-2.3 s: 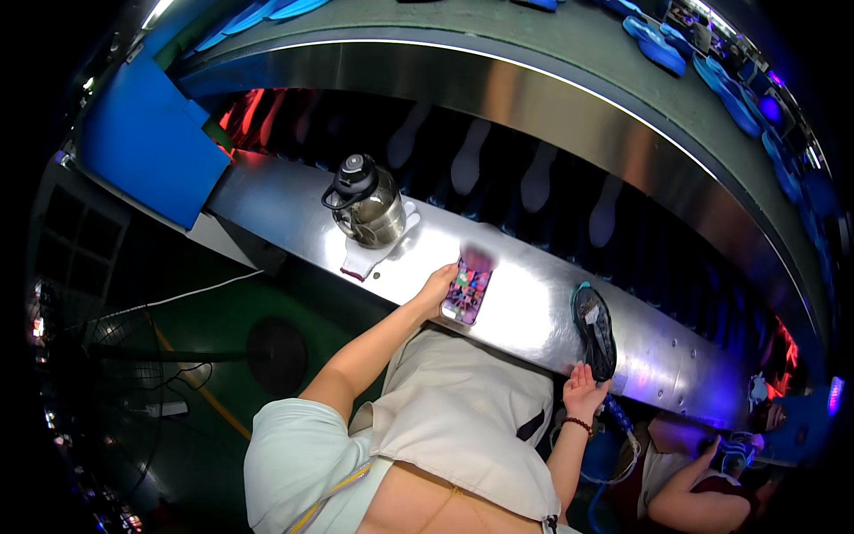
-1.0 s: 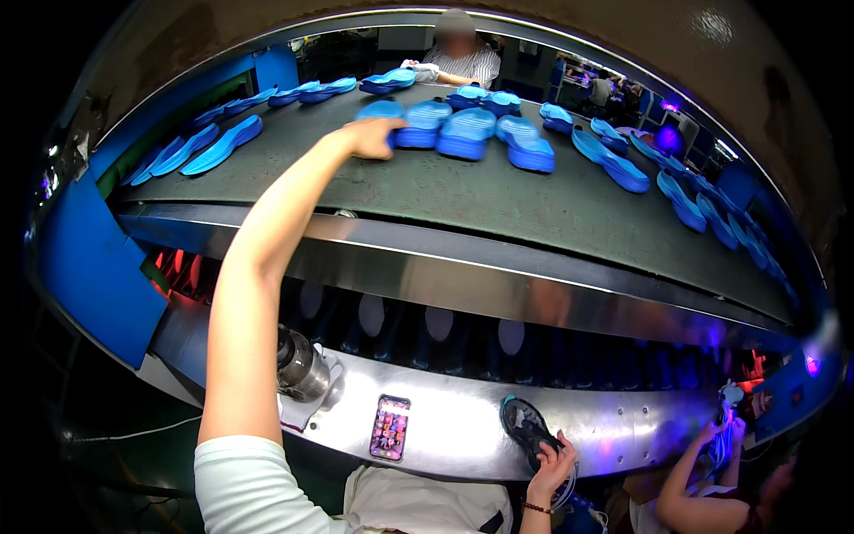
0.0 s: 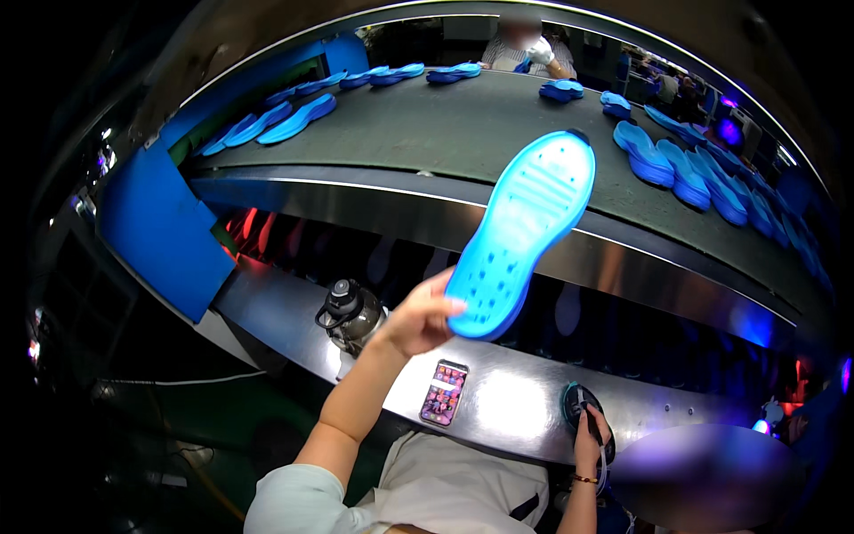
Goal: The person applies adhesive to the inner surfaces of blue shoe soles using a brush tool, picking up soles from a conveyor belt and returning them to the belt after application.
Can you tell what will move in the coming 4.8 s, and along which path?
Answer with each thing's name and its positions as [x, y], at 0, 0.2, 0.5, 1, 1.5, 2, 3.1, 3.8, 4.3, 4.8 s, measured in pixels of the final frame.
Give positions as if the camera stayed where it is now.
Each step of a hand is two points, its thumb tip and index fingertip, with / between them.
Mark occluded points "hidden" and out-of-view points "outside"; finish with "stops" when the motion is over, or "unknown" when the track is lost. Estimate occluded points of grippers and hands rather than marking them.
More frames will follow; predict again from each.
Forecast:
black glue brush with tube: [591, 421] [599, 426] [606, 429] [577, 395] [535, 399] [545, 446] [573, 436] [550, 456] [557, 446] [545, 466]
blue shoe sole: [523, 234] [476, 381] [494, 412] [518, 419] [513, 414] [500, 391] [523, 411] [495, 366] [498, 358] [560, 406]
left hand: [459, 307]/[476, 270] [438, 371]/[496, 379] [477, 387]/[508, 404] [487, 375]/[541, 401] [490, 376]/[529, 385] [467, 353]/[521, 371] [482, 368]/[546, 388] [440, 338]/[524, 353] [442, 323]/[522, 330] [521, 399]/[545, 397]
right hand: [582, 413]/[585, 409] [594, 420]/[596, 414] [604, 430]/[607, 418] [574, 397]/[575, 384] [526, 392]/[533, 382] [530, 452]/[530, 437] [567, 441]/[561, 428] [536, 460]/[534, 446] [556, 451]/[553, 437] [528, 473]/[525, 458]

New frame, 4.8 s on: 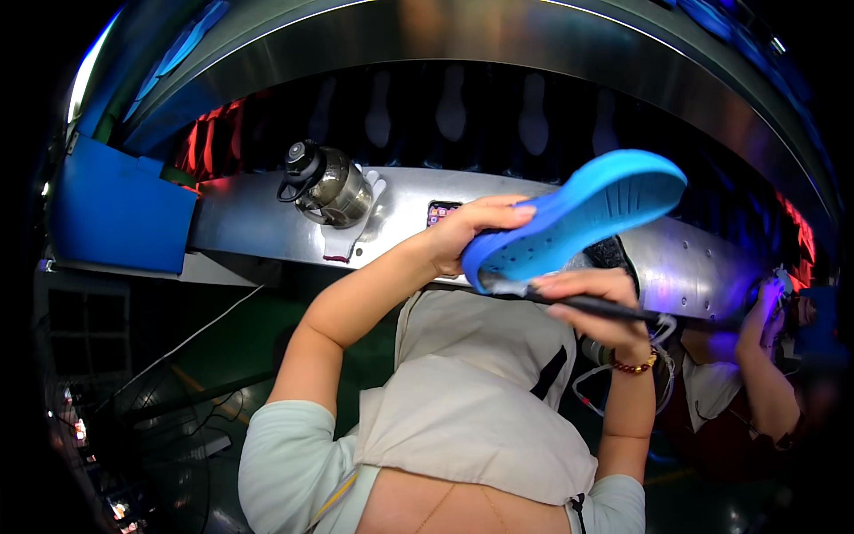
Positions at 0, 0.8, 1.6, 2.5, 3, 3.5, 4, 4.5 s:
black glue brush with tube: [571, 298] [611, 307] [553, 350] [573, 286] [583, 291] [572, 315] [604, 299] [608, 294]
blue shoe sole: [574, 220] [531, 257] [495, 230] [539, 162] [556, 152] [571, 243] [545, 264] [523, 232]
left hand: [525, 212]/[552, 213] [491, 218]/[512, 238] [452, 182]/[517, 192] [469, 175]/[533, 165] [490, 166]/[538, 163] [542, 202]/[559, 229] [537, 223]/[544, 249] [498, 203]/[516, 221]
right hand: [552, 310]/[546, 290] [596, 317]/[593, 300] [533, 346]/[530, 333] [563, 298]/[566, 275] [570, 296]/[565, 277] [559, 320]/[551, 306] [593, 309]/[585, 294] [594, 307]/[588, 285]

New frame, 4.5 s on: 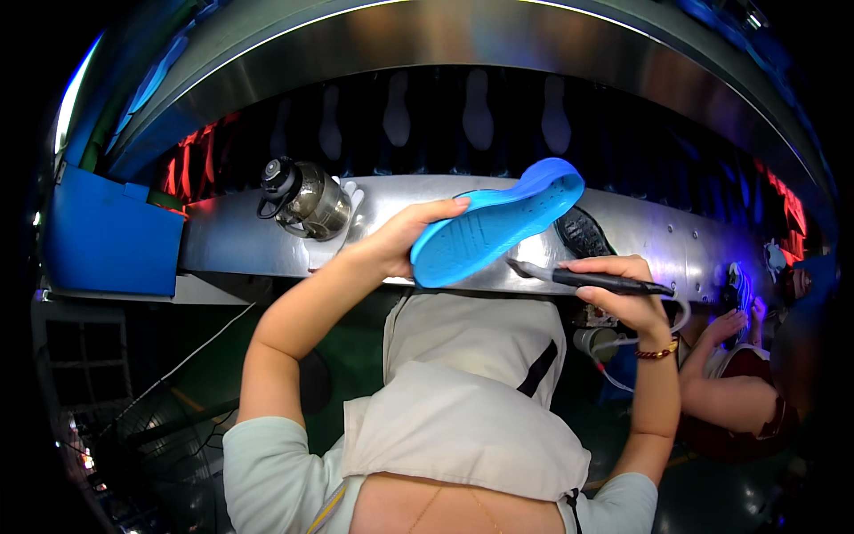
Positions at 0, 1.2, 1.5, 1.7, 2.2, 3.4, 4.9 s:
black glue brush with tube: [587, 279] [590, 244] [597, 258] [600, 266] [608, 259] [606, 256] [557, 191]
blue shoe sole: [496, 224] [200, 24] [181, 40] stops
blue shoe sole: hidden outside outside outside outside outside [504, 239]
left hand: [470, 198]/[490, 215] [173, 86]/[206, 45] [441, 216]/[404, 170] [461, 263]/[415, 227] [440, 202]/[388, 142] unknown
right hand: [575, 293]/[567, 272] [603, 242]/[591, 232] [614, 256]/[604, 244] [616, 262]/[606, 252] [622, 257]/[616, 248] [614, 255]/[608, 246] [559, 191]/[554, 179]

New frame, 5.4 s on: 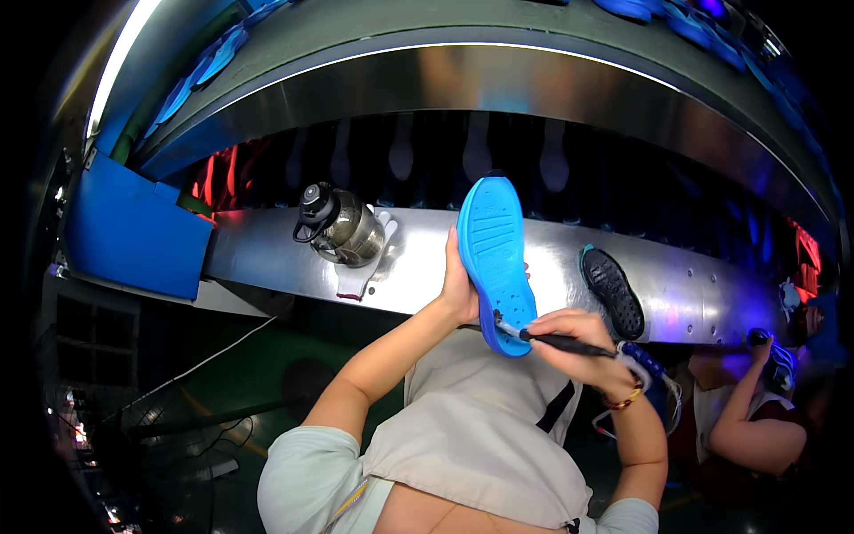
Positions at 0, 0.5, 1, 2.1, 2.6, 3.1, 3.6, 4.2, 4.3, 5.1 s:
black glue brush with tube: [555, 340] [589, 270] [586, 329] [585, 329] [608, 357] [602, 348] [555, 327] [564, 320] [563, 357] [581, 316]
blue shoe sole: [496, 264] [528, 277] [487, 232] [581, 249] [542, 304] [513, 282] [497, 260] [479, 237] [475, 230] [530, 204]
left hand: [447, 228]/[516, 239] [469, 232]/[547, 247] [412, 219]/[520, 212] [508, 246]/[550, 245] [520, 276]/[536, 291] [453, 227]/[493, 254] [451, 219]/[520, 227] [414, 196]/[499, 192] [412, 190]/[501, 188] [478, 217]/[516, 201]
right hand: [540, 335]/[536, 321] [574, 284]/[568, 267] [567, 333]/[563, 317] [569, 344]/[565, 325] [589, 365]/[580, 350] [590, 356]/[585, 340] [536, 325]/[534, 310] [556, 332]/[553, 312] [549, 354]/[541, 338] [562, 336]/[556, 316]

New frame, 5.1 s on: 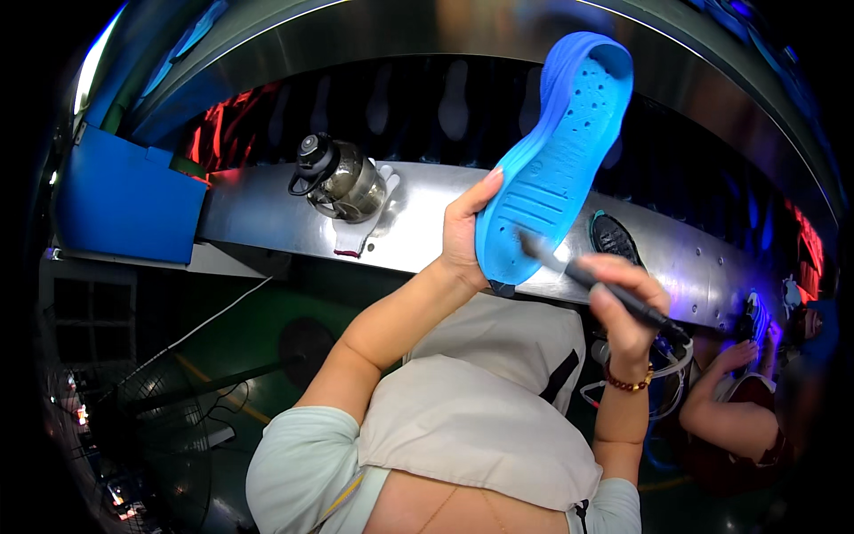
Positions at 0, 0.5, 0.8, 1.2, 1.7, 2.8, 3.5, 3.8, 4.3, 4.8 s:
black glue brush with tube: [600, 287] [586, 310] [587, 319] [616, 303] [613, 222] [617, 244] [630, 244] [635, 238] [601, 200] [559, 296]
blue shoe sole: [556, 163] [576, 213] [561, 268] [540, 263] [542, 221] [219, 4] stops
blue shoe sole: hidden hidden hidden hidden hidden outside outside [462, 208] [537, 230] [503, 221]
left hand: [497, 172]/[537, 159] [526, 180]/[561, 197] [548, 238]/[557, 255] [531, 234]/[534, 250] [510, 200]/[542, 216] outside [327, 69]/[360, 44] [434, 211]/[474, 200] [490, 184]/[565, 207] [457, 178]/[525, 193]
right hand: [578, 306]/[575, 285] [565, 330]/[561, 315] [577, 331]/[565, 317] [601, 309]/[592, 296] [615, 218]/[612, 208] [622, 251]/[615, 230] [630, 240]/[627, 227] [637, 238]/[634, 222] [595, 200]/[592, 186] [541, 288]/[540, 273]

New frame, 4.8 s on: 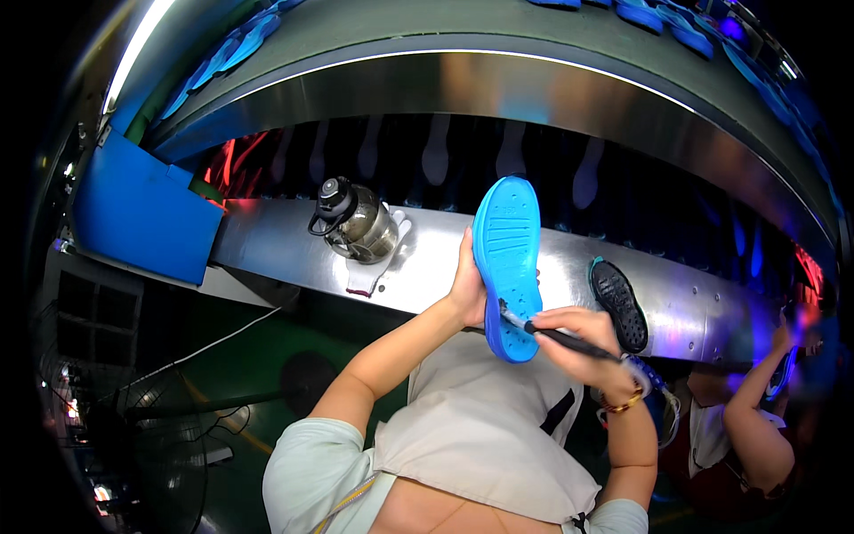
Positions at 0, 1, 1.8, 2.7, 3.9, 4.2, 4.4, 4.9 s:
black glue brush with tube: [560, 336] [603, 318] [582, 323] [599, 351] [569, 337] [569, 359] [594, 329] [578, 341]
blue shoe sole: [508, 267] [506, 234] [573, 221] [553, 304] [518, 266] [509, 242] [517, 227] [560, 198]
left hand: [466, 226]/[529, 241] [438, 210]/[532, 213] [493, 241]/[548, 232] [525, 273]/[543, 289] [467, 215]/[549, 225] [451, 199]/[543, 209] [462, 184]/[550, 198] [496, 209]/[546, 198]
right hand: [544, 330]/[542, 315] [580, 339]/[577, 321] [580, 333]/[577, 310] [593, 359]/[585, 346] [553, 340]/[552, 321] [563, 358]/[557, 342] [589, 340]/[586, 321] [576, 341]/[572, 320]

